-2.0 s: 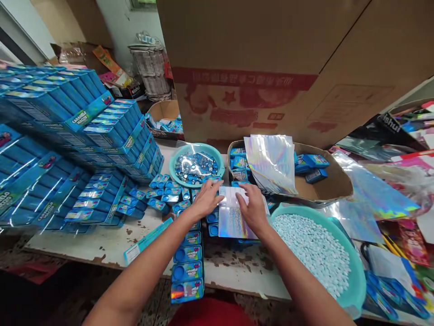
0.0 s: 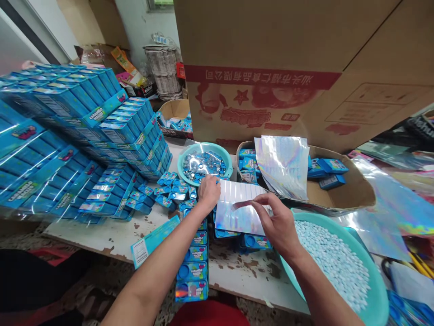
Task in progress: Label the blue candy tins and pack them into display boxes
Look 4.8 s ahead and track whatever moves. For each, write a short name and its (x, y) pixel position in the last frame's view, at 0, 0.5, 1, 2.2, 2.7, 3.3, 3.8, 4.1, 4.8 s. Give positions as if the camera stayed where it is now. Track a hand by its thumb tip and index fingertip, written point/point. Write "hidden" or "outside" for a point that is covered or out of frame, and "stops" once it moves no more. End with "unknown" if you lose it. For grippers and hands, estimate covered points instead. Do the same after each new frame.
holographic sticker sheet: (242, 207) (243, 212) (243, 212) (258, 209) (244, 211) (245, 219) (243, 219) (247, 218) (269, 224)
holographic sticker label: (243, 205) (198, 250) (186, 274) (193, 270) (193, 270) (193, 270) (193, 270) (193, 270) hidden
left hand: (217, 182)/(220, 181) (195, 250)/(197, 257) (174, 270)/(173, 272) (247, 202)/(244, 182) (224, 198)/(201, 174) (210, 204)/(209, 210) (209, 202)/(209, 206) (211, 201)/(209, 205) (229, 203)/(228, 196)
right hand: (252, 202)/(252, 205) (211, 249)/(211, 253) (192, 273)/(194, 279) (284, 208)/(284, 209) (305, 215)/(296, 217) (287, 236)/(286, 221) (280, 234)/(278, 230) (288, 229)/(285, 240) (328, 242)/(311, 250)

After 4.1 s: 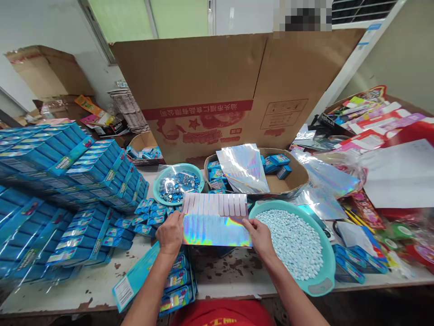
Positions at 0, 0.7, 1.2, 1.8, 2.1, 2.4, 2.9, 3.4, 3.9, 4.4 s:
holographic sticker sheet: (216, 219) (230, 218) (231, 219) (230, 222) (228, 226) (235, 243) (243, 247) (252, 244) (254, 241) (248, 248)
left hand: (182, 213)/(183, 217) (195, 210)/(195, 205) (200, 211)/(200, 203) (208, 213)/(207, 212) (207, 217)/(208, 212) (204, 218)/(197, 203) (207, 218)/(204, 209) (216, 232)/(214, 216) (212, 217)/(212, 219) (249, 213)/(247, 217)
right hand: (242, 218)/(245, 228) (263, 218)/(262, 229) (260, 223)/(258, 233) (266, 225)/(261, 227) (268, 228)/(268, 222) (274, 238)/(285, 242) (283, 258)/(278, 243) (303, 257)/(295, 241) (306, 246)/(294, 236) (247, 216)/(246, 213)

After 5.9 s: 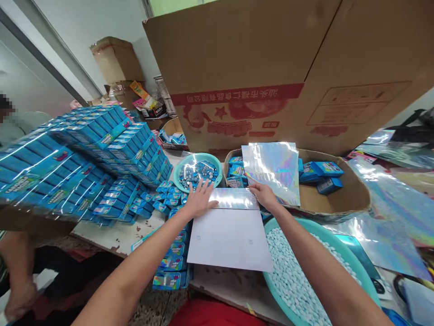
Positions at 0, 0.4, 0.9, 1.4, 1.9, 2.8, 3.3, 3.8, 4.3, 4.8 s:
holographic sticker sheet: (229, 231) (223, 231) (225, 235) (227, 235) (226, 220) (228, 218) (228, 218) (228, 218) (228, 218) (226, 224)
holographic sticker label: hidden hidden hidden (245, 197) (265, 194) (170, 259) (172, 251) stops
left hand: (218, 199)/(214, 184) (235, 190)/(233, 190) (239, 190)/(238, 196) (241, 190)/(240, 195) (241, 183)/(241, 185) (157, 258)/(162, 259) (156, 248)/(158, 249) (162, 261)/(168, 246) (184, 177)/(192, 177) (228, 187)/(230, 185)
right hand: (250, 189)/(248, 190) (241, 187)/(240, 188) (246, 195)/(242, 187) (248, 201)/(244, 194) (273, 212)/(272, 215) (167, 260)/(171, 261) (167, 250)/(171, 252) (167, 261)/(171, 249) (177, 256)/(177, 249) (246, 196)/(244, 189)

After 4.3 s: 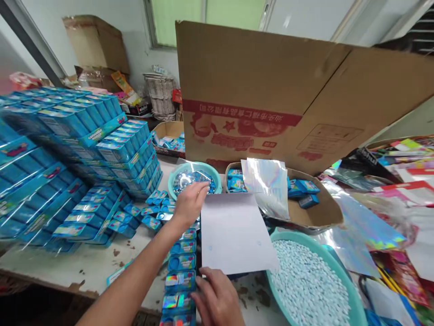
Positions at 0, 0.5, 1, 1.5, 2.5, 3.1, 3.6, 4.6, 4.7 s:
holographic sticker sheet: (236, 233) (233, 240) (232, 242) (235, 237) (237, 234) (237, 234) (234, 234) stops
holographic sticker label: hidden hidden (246, 201) (268, 206) (173, 265) stops
left hand: (206, 190)/(210, 189) (236, 200)/(236, 198) (237, 197)/(239, 199) (239, 195)/(240, 197) (166, 261)/(167, 262) (170, 284)/(171, 265) unknown
right hand: (198, 288)/(196, 279) (262, 211)/(259, 204) (250, 203)/(247, 194) (269, 205)/(269, 208) (182, 262)/(180, 267) (174, 281)/(178, 263) (250, 240)/(248, 232) (252, 198)/(250, 194) (252, 198)/(250, 193)

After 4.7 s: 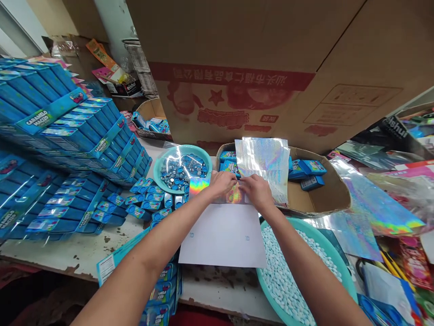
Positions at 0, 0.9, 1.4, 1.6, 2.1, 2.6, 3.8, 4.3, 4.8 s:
holographic sticker label: (239, 186) (231, 217) (150, 246) (154, 243) stops
holographic sticker label: hidden hidden hidden hidden hidden hidden (246, 206) (160, 244) (155, 230)
left hand: (235, 180)/(235, 184) (228, 218)/(230, 217) (142, 244)/(144, 242) (145, 241)/(147, 240) (150, 259)/(155, 238) (189, 183)/(192, 178) (232, 182)/(234, 182) (158, 244)/(162, 244) (146, 228)/(148, 228)
right hand: (241, 184)/(240, 179) (233, 216)/(236, 219) (158, 242)/(158, 246) (162, 241)/(161, 245) (154, 257)/(159, 242) (150, 254)/(157, 242) (251, 205)/(249, 206) (171, 240)/(171, 239) (163, 228)/(164, 228)

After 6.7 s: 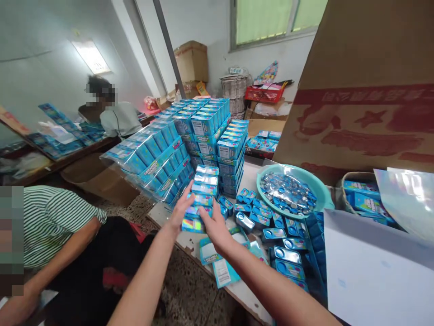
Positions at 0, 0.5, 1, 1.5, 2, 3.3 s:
holographic sticker sheet: (383, 276) (383, 276) (383, 276) (369, 269) (376, 293) (406, 278)
display box of blue candy tins: (201, 199) (196, 186) stops
left hand: (196, 193)/(195, 182) (197, 173)/(199, 173) unknown

